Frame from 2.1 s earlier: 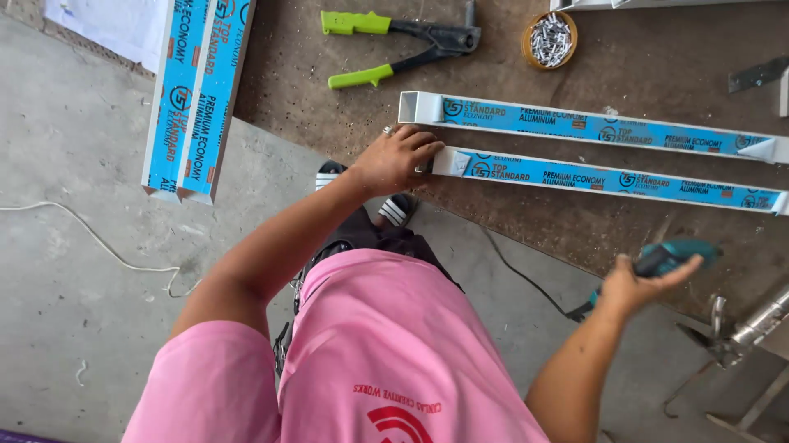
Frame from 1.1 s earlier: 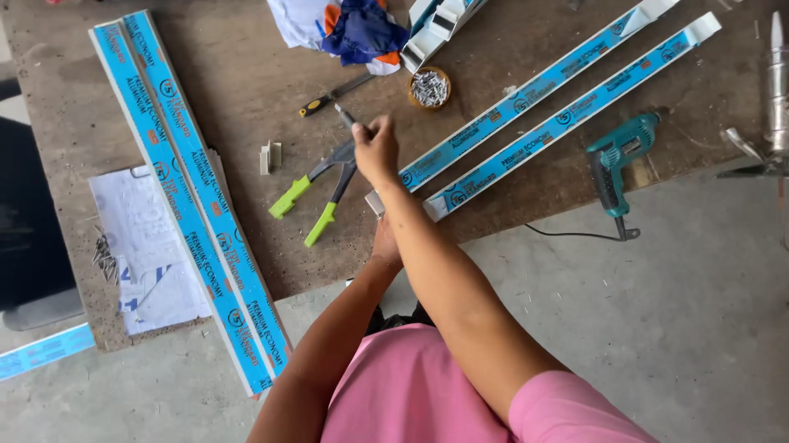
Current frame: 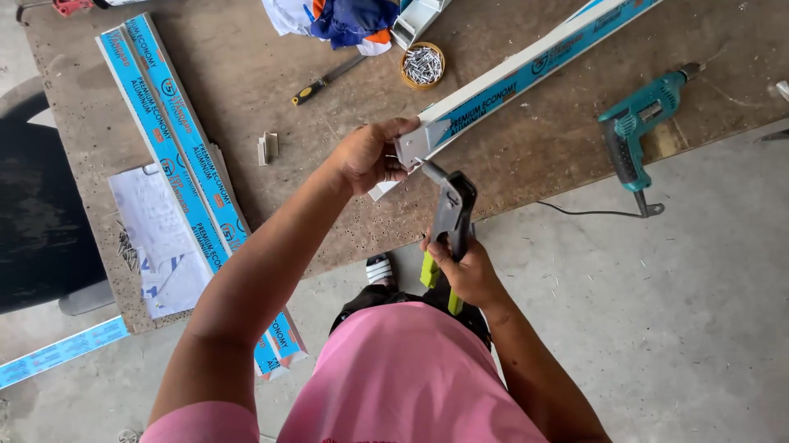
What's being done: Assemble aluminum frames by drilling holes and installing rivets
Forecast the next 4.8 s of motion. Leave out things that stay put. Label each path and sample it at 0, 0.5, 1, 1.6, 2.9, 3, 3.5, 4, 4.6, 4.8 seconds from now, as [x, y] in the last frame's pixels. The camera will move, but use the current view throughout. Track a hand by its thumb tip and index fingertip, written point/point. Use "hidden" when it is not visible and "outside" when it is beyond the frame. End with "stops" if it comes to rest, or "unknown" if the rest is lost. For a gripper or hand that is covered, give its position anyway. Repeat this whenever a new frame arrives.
green-handled rivet gun: [450, 234] [446, 232] [454, 231] [444, 217] [439, 204] [446, 196] [513, 158] stops
aluminum tube with blue film: [542, 64] [548, 65] [552, 64] [550, 57] [549, 48] [547, 44] [548, 41] [534, 57] [510, 38] [513, 33]
navy and orange rag: [355, 21] [355, 21] [355, 21] [355, 21] [355, 21] [355, 21] [355, 21] outside [373, 160] [377, 207]
left hand: [417, 122]/[415, 143] [423, 127]/[420, 146] [430, 127]/[424, 149] [423, 125]/[418, 147] [423, 112]/[419, 139] [429, 110]/[424, 137] [410, 132]/[406, 128] [410, 143]/[410, 147] [395, 67]/[404, 75] [405, 61]/[406, 65]
right hand: [431, 248]/[431, 238] [422, 242]/[431, 238] [447, 249]/[456, 230] [432, 237]/[439, 218] [421, 224]/[440, 223] [428, 209]/[449, 225] [465, 30]/[480, 8] outside [341, 285]/[344, 282] [367, 221]/[370, 181]

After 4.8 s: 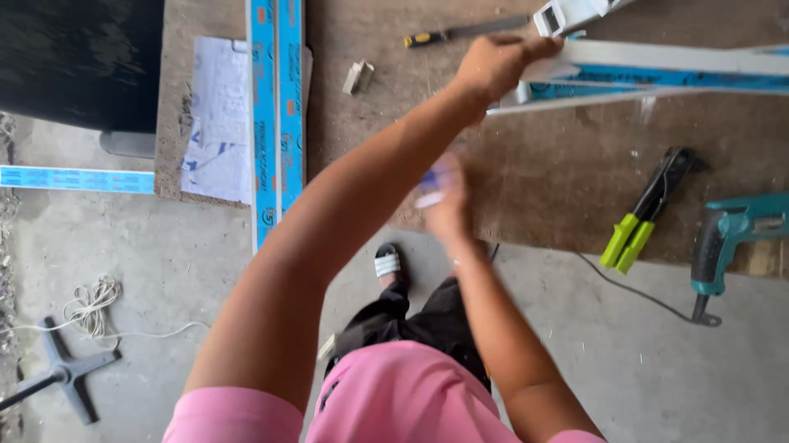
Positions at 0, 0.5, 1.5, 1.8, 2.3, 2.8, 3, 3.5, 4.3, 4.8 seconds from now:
teal electric drill: [740, 224] [740, 224] [756, 215] [761, 212] [764, 211] [764, 211] [764, 211] [764, 211] [764, 211] [777, 199]
green-handled rivet gun: [648, 207] [648, 207] [648, 207] [648, 207] [736, 185] [740, 284] [717, 235] [716, 236] [732, 200] [390, 99]
aluminum tube with blue film: [684, 68] [690, 121] [652, 131] [647, 132] stops
navy and orange rag: [430, 185] [428, 299] [459, 45] stops
left hand: [558, 45]/[547, 51] [489, 149]/[485, 110] [427, 190]/[422, 163] [546, 132]/[552, 115] [569, 65]/[560, 63] [619, 72]/[615, 73] [684, 143]/[683, 150] [753, 165]/[749, 165] [695, 258]/[692, 147] [411, 109]/[403, 72]
right hand: [415, 194]/[438, 155] [441, 292]/[417, 281] [688, 244]/outside [698, 243]/outside [658, 223]/[679, 221] [680, 317]/[706, 344] [640, 256]/[654, 270] [669, 238]/[647, 257] [704, 186]/[694, 189] [717, 223]/outside

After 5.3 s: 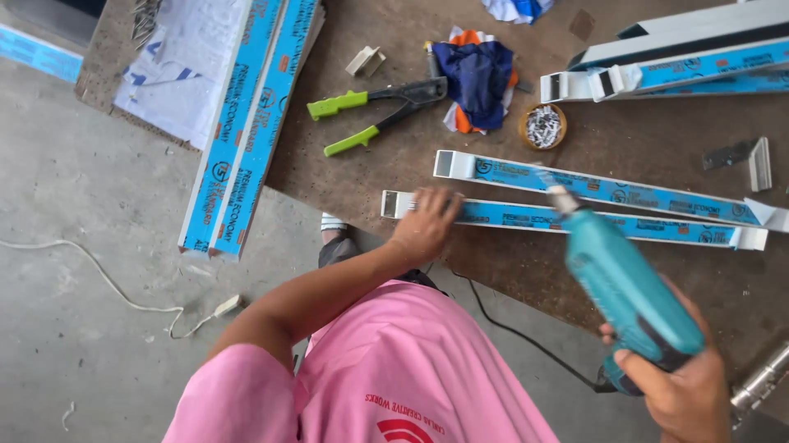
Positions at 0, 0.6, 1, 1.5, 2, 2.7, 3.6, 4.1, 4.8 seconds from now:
teal electric drill: [629, 295] [460, 235] [458, 234] [446, 228] [450, 236] [467, 236] [446, 245] [424, 257] [553, 203]
aluminum tube with blue film: [573, 221] [570, 222] [571, 223] [572, 227] [570, 227] [576, 221] [574, 226] [559, 223] [594, 226]
left hand: [447, 232]/[460, 195] [482, 227]/[492, 192] [488, 230]/[499, 195] [493, 229]/[505, 200] [491, 234]/[502, 197] [497, 252]/[511, 199] [500, 219]/[516, 200] [490, 215]/[512, 199] [440, 262]/[434, 243]
right hand: [619, 352]/[656, 279] [491, 277]/[476, 212] [487, 273]/[471, 209] [472, 272]/[465, 202] [479, 283]/[464, 205] [503, 291]/[478, 211] [481, 293]/[462, 217] [482, 306]/[443, 231] [566, 246]/[543, 213]

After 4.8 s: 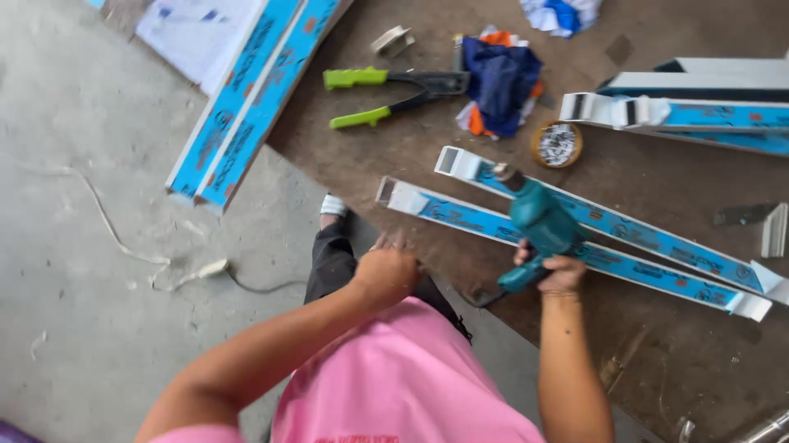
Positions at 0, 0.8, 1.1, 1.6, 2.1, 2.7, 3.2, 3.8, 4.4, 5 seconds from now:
teal electric drill: [544, 221] [575, 224] [574, 216] [571, 214] [569, 214] [565, 214] [493, 214] [451, 230] [416, 235] [432, 220]
small aluminum bracket: [392, 43] [395, 45] [392, 100] [388, 186] [391, 194] [393, 195] [398, 193] stops
left hand: [416, 255]/[415, 235] [407, 37]/[404, 35] [393, 100]/[379, 98] [389, 200]/[385, 200] [403, 207]/[392, 187] [409, 204]/[392, 184] [409, 201]/[394, 184] [404, 206]/[394, 183] [411, 206]/[400, 187] [407, 200]/[398, 188]
right hand: [548, 267]/[532, 230] [576, 262]/[557, 233] [576, 260]/[555, 235] [573, 262]/[554, 233] [572, 260]/[552, 233] [574, 257]/[548, 235] [526, 254]/[509, 194] [496, 266]/[465, 204] [467, 261]/[431, 216] [481, 251]/[448, 198]

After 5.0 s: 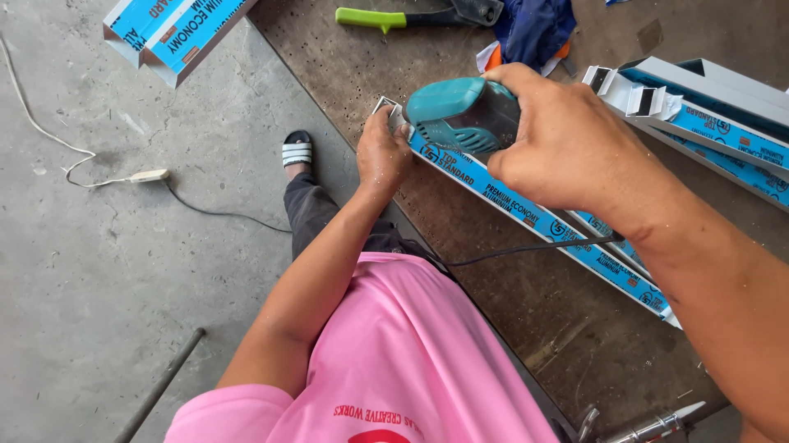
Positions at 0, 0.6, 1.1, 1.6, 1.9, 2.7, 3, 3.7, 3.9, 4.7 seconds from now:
teal electric drill: [459, 117] [450, 118] [483, 114] [615, 200] [604, 221] [436, 227] [426, 217] [410, 211] [414, 206] [416, 221]
aluminum tube with blue film: [549, 224] [547, 225] [546, 229] [541, 229] [527, 211] stops
small aluminum bracket: [396, 119] [395, 117] [396, 123] [395, 125] [391, 135] [382, 161] [385, 161] stops
left hand: [403, 129]/[395, 113] [399, 131]/[393, 112] [399, 130]/[393, 114] [400, 133]/[390, 114] [379, 106]/[387, 86] [374, 162]/[378, 156] [376, 157]/[371, 161] [368, 158]/[380, 154] stops
right hand: [512, 162]/[481, 99] [505, 157]/[476, 93] [536, 163]/[504, 88] [612, 251]/[646, 196] [596, 274]/[628, 224] [438, 278]/[470, 220] [427, 268]/[459, 210] [423, 271]/[441, 188] [428, 269]/[440, 182] [440, 287]/[439, 193]

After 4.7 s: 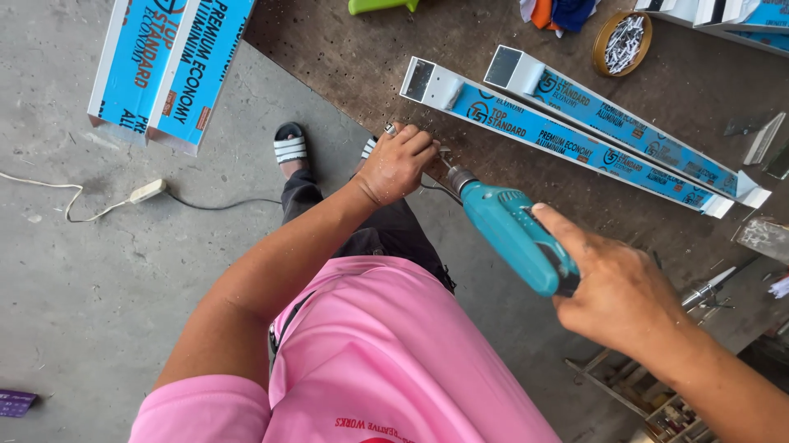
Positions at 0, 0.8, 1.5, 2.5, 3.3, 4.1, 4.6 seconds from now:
teal electric drill: [518, 236] [534, 241] [548, 233] [508, 214] [495, 185] [493, 211] [501, 199]
small aluminum bracket: [443, 154] [444, 155] [412, 134] [411, 143] stops
left hand: [422, 157]/[434, 148] [422, 155]/[429, 153] [403, 145]/[409, 126] [403, 143]/[401, 147] stops
right hand: [562, 300]/[538, 203] [584, 305]/[566, 208] [593, 295]/[574, 209] [552, 275]/[533, 187] [555, 253]/[514, 141] [545, 267]/[510, 169] [564, 261]/[515, 164]

